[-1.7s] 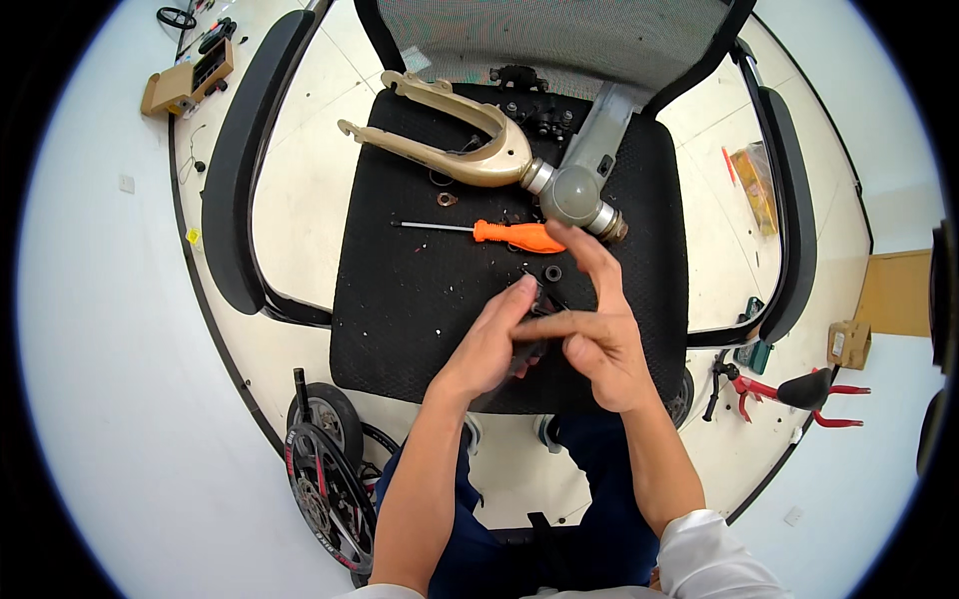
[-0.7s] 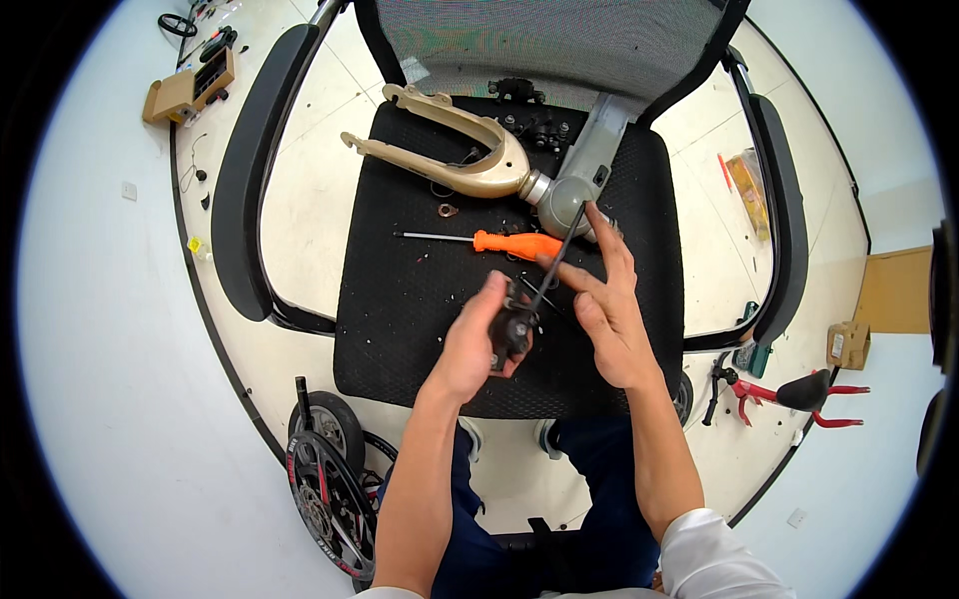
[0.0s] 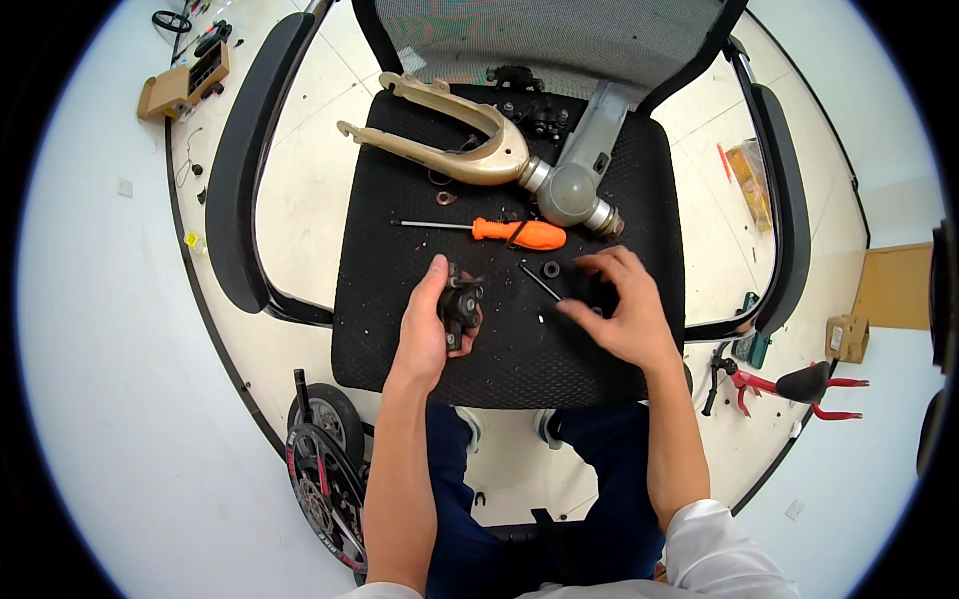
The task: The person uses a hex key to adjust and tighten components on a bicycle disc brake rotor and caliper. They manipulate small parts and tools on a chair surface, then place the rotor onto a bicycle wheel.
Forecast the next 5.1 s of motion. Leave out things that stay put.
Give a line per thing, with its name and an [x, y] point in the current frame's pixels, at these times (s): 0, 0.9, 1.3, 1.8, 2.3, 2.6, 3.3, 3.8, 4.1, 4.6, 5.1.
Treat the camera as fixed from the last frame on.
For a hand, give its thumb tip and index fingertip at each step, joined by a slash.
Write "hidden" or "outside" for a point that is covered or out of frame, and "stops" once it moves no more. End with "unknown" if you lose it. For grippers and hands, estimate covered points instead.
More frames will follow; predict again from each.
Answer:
black brake caliper: [460, 308] [522, 296] [523, 300] [514, 311] [505, 303] [503, 340] [496, 335] [493, 299] [484, 305] [475, 314] [486, 319]
long black hex key: [511, 241] [496, 257] [527, 252] [543, 268] [540, 303] [551, 267] [541, 259] [539, 246] [537, 268] [506, 295] [521, 254]
small silver bolt: hidden hidden hidden [520, 322] [508, 333] [505, 322] [496, 317] [493, 294] [487, 293] [473, 291] [487, 300]
left hand: [429, 254]/[469, 288] [521, 295]/[512, 281] [502, 285]/[514, 268] [510, 302]/[514, 270] [467, 253]/[505, 271] [489, 290]/[513, 312] [478, 273]/[503, 308] [475, 266]/[487, 288] [462, 263]/[480, 289] [446, 257]/[481, 284] [466, 266]/[490, 296]
right hand: [568, 303]/[579, 265] [549, 287]/[542, 280] [546, 266]/[542, 263] [539, 271]/[528, 260] [562, 347]/[530, 324] [562, 336]/[534, 295] [577, 312]/[524, 296] [544, 252]/[514, 296] [529, 271]/[506, 297] [510, 308]/[510, 282] [521, 295]/[524, 264]

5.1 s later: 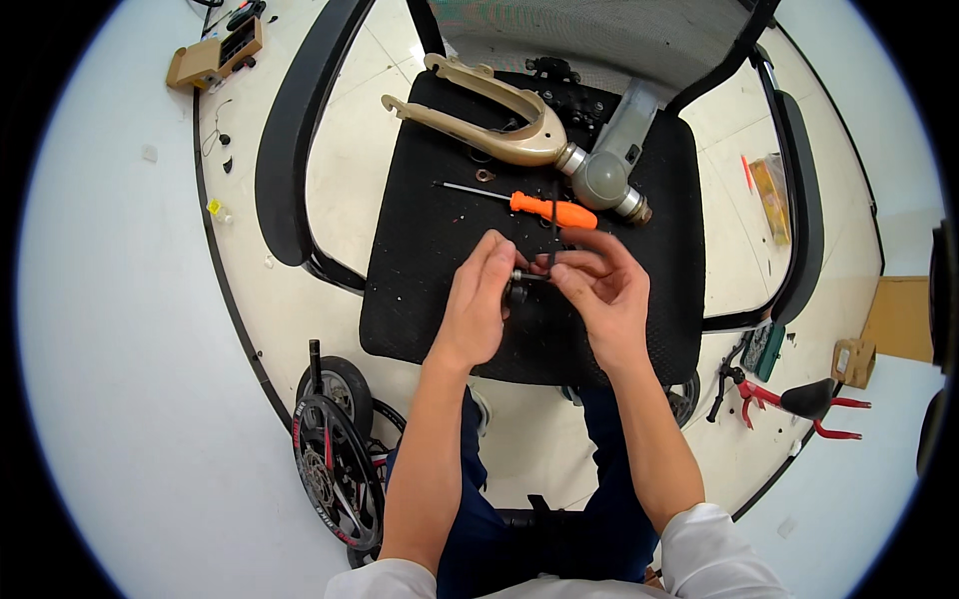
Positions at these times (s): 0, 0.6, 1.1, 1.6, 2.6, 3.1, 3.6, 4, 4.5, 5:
black brake caliper: [515, 292] [508, 287] [514, 309] [500, 278] [522, 281] [519, 282] [523, 289] stops
long black hex key: [554, 232] [548, 265] [574, 247] hidden hidden hidden hidden hidden hidden hidden
left hand: [502, 239]/[520, 271] [486, 230]/[514, 263] [512, 257]/[525, 284] [473, 222]/[509, 252] [513, 235]/[515, 265] [512, 235]/[513, 266] [515, 239]/[517, 267] stops
right hand: [552, 272]/[556, 243] [567, 295]/[536, 273] [593, 248]/[565, 228] [557, 298]/[529, 283] [528, 272]/[533, 261] [527, 272]/[536, 265] [528, 275]/[531, 261] [526, 284]/[531, 273] [535, 288]/[531, 277] [536, 286]/[536, 276]

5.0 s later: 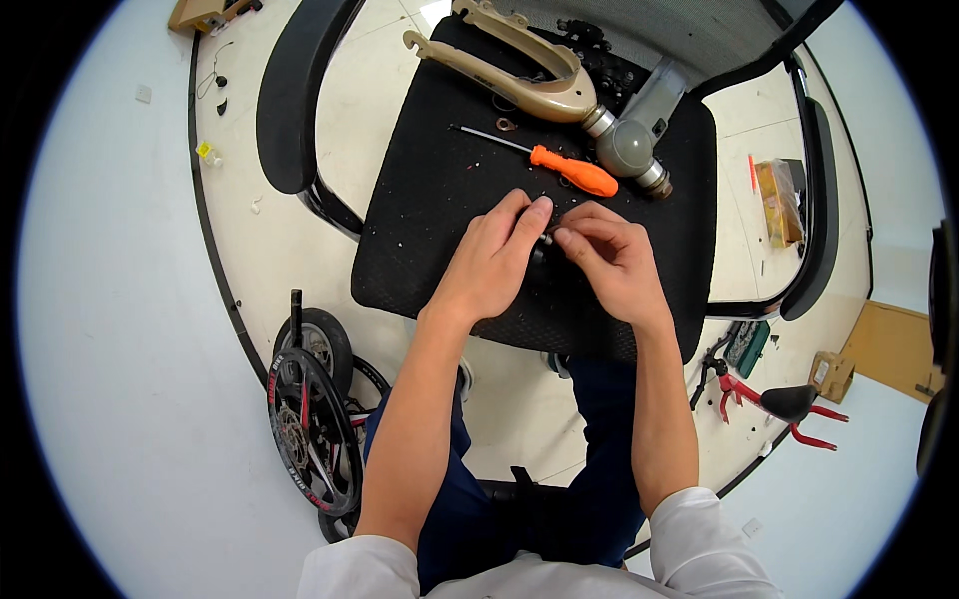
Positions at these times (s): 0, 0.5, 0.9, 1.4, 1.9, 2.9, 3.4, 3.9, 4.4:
black brake caliper: [541, 250] [541, 252] [543, 254] [434, 223] [448, 227] [477, 236] [536, 209] stops
long black hex key: hidden hidden hidden hidden hidden [490, 366] [578, 236] [573, 260] [595, 253]
small silver bolt: [548, 238] [547, 237] [526, 223] [501, 207] [478, 208] stops
left hand: [544, 200]/[530, 229] [545, 200]/[532, 228] [544, 203]/[526, 231] [400, 166]/[442, 197] [358, 201]/[403, 230] [447, 174]/[494, 210] [498, 149]/[551, 176] [491, 144]/[546, 176] [498, 147]/[546, 182]
right hand: [554, 247]/[554, 237] [552, 249]/[553, 237] [552, 245]/[552, 238] [513, 215]/[518, 205] [445, 348]/[443, 342] [500, 386]/[512, 375] [619, 258]/[610, 251] [622, 271]/[615, 264] [639, 266]/[633, 261]

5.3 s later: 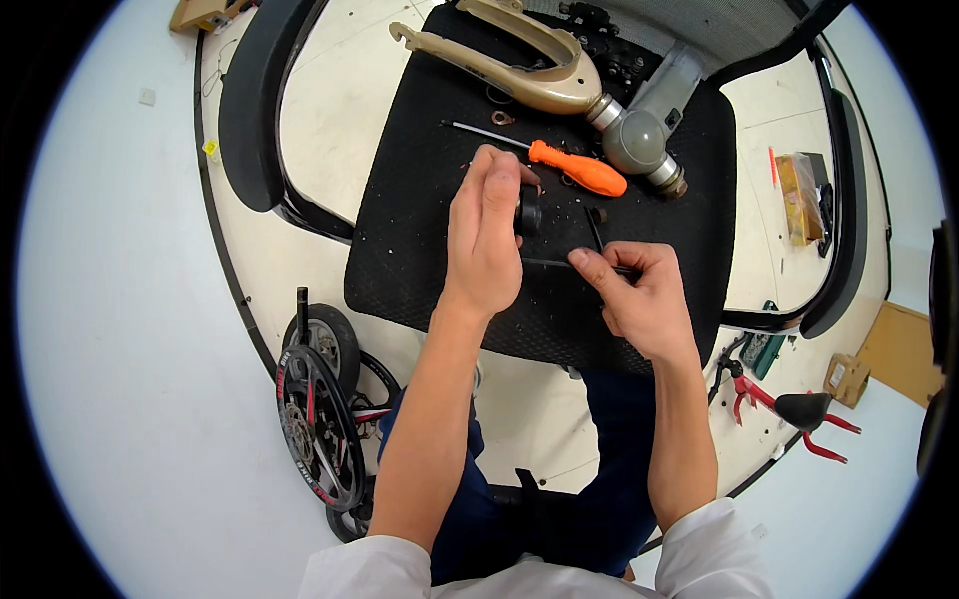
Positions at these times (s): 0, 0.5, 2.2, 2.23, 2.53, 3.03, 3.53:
black brake caliper: [527, 217] [513, 215] [615, 399] [619, 408] [616, 411] [615, 353] [521, 224]
left hand: [498, 157]/[530, 186] [482, 150]/[515, 185] [665, 345]/[647, 402] [666, 353]/[648, 407] [662, 350]/[647, 409] [666, 280]/[656, 348] [492, 160]/[538, 194]
right hand: [571, 255]/[595, 297] [570, 254]/[589, 279] [539, 548]/[588, 526] [536, 560]/[590, 534] [528, 564]/[573, 530] [715, 507]/[680, 470] [575, 260]/[565, 300]

